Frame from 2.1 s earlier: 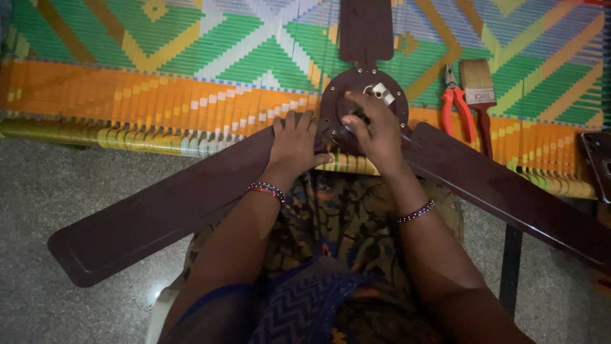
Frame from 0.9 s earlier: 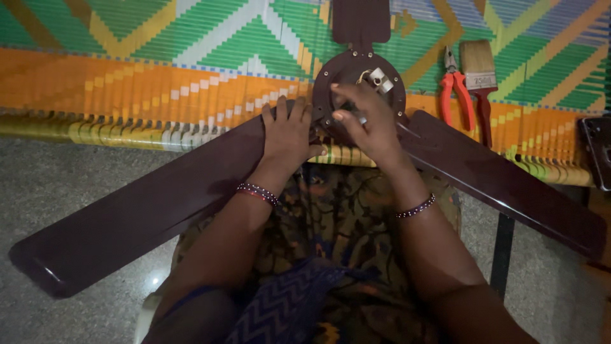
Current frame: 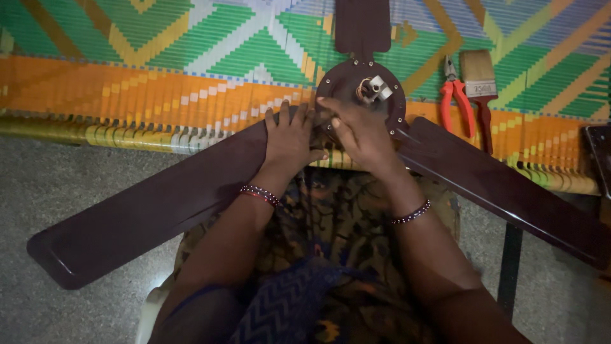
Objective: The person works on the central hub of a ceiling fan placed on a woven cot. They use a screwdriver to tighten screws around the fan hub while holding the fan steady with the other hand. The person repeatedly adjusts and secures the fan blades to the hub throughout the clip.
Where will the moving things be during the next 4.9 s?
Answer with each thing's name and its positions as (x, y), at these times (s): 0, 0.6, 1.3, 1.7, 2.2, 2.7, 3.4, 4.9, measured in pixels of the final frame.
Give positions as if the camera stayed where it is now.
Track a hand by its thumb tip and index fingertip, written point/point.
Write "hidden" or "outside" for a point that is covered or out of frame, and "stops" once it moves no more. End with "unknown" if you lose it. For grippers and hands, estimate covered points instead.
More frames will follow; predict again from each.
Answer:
black-handled screwdriver: (329, 116) (334, 124) (346, 108) (342, 108) (328, 117) (329, 118) (324, 113) hidden
left hand: (324, 158)/(310, 108) (321, 128)/(314, 102) (350, 122)/(335, 75) (355, 111)/(344, 95) (329, 111)/(333, 103) (326, 109)/(344, 103) (339, 114)/(339, 104) (304, 102)/(309, 108)
right hand: (333, 119)/(325, 100) (330, 119)/(336, 108) (337, 117)/(338, 86) (344, 119)/(339, 77) (415, 87)/(416, 83) (393, 97)/(400, 90) (387, 95)/(390, 87) (384, 98)/(387, 87)

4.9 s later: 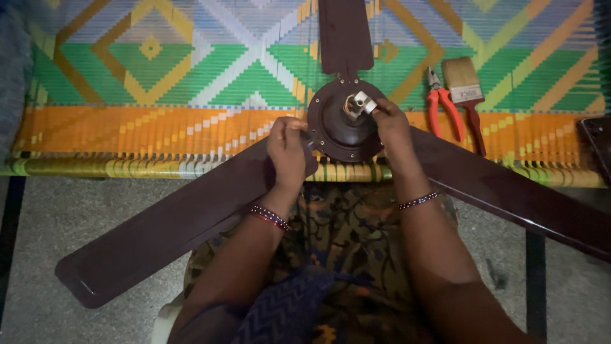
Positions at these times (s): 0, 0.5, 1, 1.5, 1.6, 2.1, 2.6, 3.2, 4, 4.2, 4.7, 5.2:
left hand: (293, 121)/(299, 126) (296, 109)/(307, 139) (337, 97)/(320, 126) (310, 109)/(321, 123) (304, 110)/(318, 127) (326, 99)/(338, 121) (303, 103)/(310, 104) (341, 102)/(346, 125) (320, 91)/(331, 107) (326, 88)/(327, 116) (323, 94)/(325, 106) (332, 102)/(339, 120)

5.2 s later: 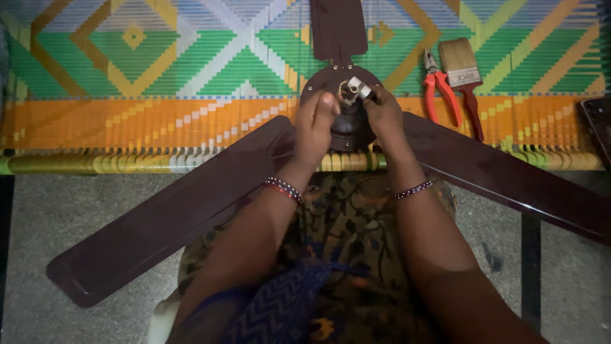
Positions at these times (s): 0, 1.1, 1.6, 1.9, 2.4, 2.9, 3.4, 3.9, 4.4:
left hand: (327, 95)/(335, 114) (313, 99)/(322, 109) (297, 95)/(309, 110) (295, 95)/(308, 108) (308, 99)/(317, 107) (310, 104)/(311, 106) (303, 100)/(317, 113) (308, 100)/(313, 118) (311, 102)/(310, 107)

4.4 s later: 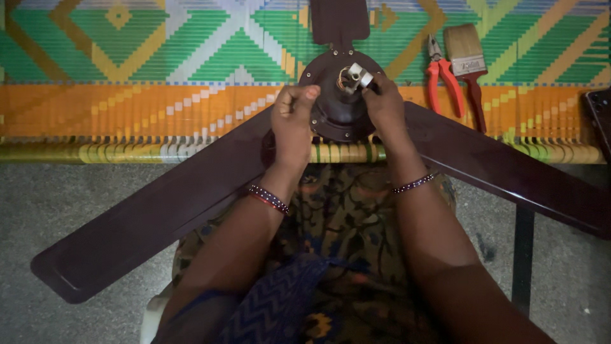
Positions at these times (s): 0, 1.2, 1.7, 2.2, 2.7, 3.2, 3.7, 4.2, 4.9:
left hand: (313, 89)/(312, 95) (316, 84)/(330, 110) (317, 89)/(319, 93) (309, 91)/(314, 90) (313, 81)/(328, 95) (314, 75)/(326, 97) (326, 86)/(326, 103) (322, 89)/(331, 96) (322, 79)/(330, 103)

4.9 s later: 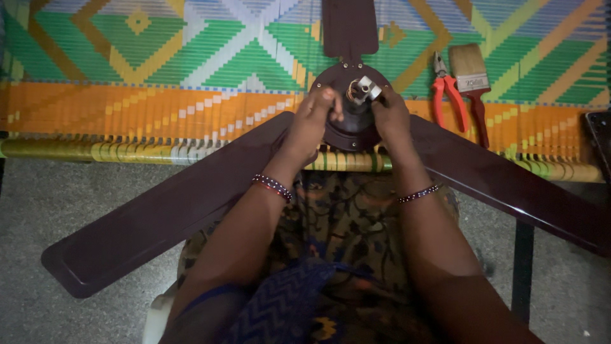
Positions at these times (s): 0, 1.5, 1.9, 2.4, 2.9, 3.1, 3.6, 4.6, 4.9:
black-handled screwdriver: hidden (334, 109) (335, 104) (337, 97) (344, 105) (345, 102) (390, 96) (408, 106) (405, 112)
left hand: (330, 89)/(337, 112) (335, 104)/(345, 102) (313, 97)/(323, 89) (370, 166)/(388, 132) (396, 210)/(426, 197) (393, 213)/(426, 202) (346, 156)/(345, 127) (320, 155)/(311, 116) (321, 153)/(307, 115)
right hand: (375, 103)/(379, 88) (375, 102)/(379, 89) (386, 88)/(390, 72) (350, 101)/(379, 93) (337, 105)/(350, 73) (339, 106)/(349, 79) (406, 81)/(419, 64) (406, 114)/(407, 103) (404, 111)/(408, 107)

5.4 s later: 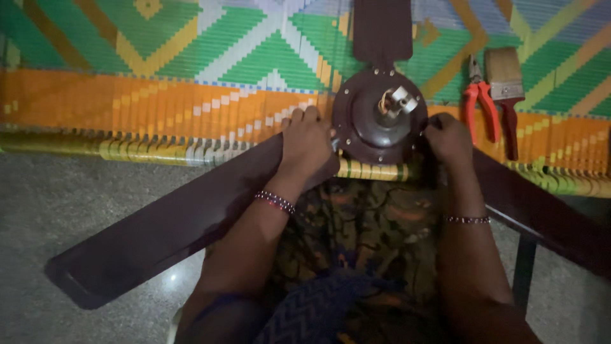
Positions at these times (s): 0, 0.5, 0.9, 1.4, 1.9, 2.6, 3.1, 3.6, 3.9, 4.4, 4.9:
brown three-blade ceiling fan: (380, 116) (380, 150) (380, 147) (383, 151) (383, 152) stops
black-handled screwdriver: (432, 124) (433, 160) (428, 161) (435, 165) (444, 159) (456, 156) (413, 172) (452, 158) (502, 106) hidden hidden
left hand: (333, 134)/(329, 130) (332, 161)/(331, 158) (327, 157)/(329, 158) (330, 164)/(334, 163) (331, 164)/(333, 162) (414, 224)/(425, 212) unknown
right hand: (430, 128)/(434, 123) (431, 167)/(434, 155) (424, 169)/(431, 154) (432, 171)/(436, 158) (434, 163)/(440, 141) (446, 160)/(453, 135) (407, 181)/(411, 155) (442, 153)/(448, 142) (493, 106)/(494, 92) (467, 101)/(465, 91) (464, 94)/(464, 94)

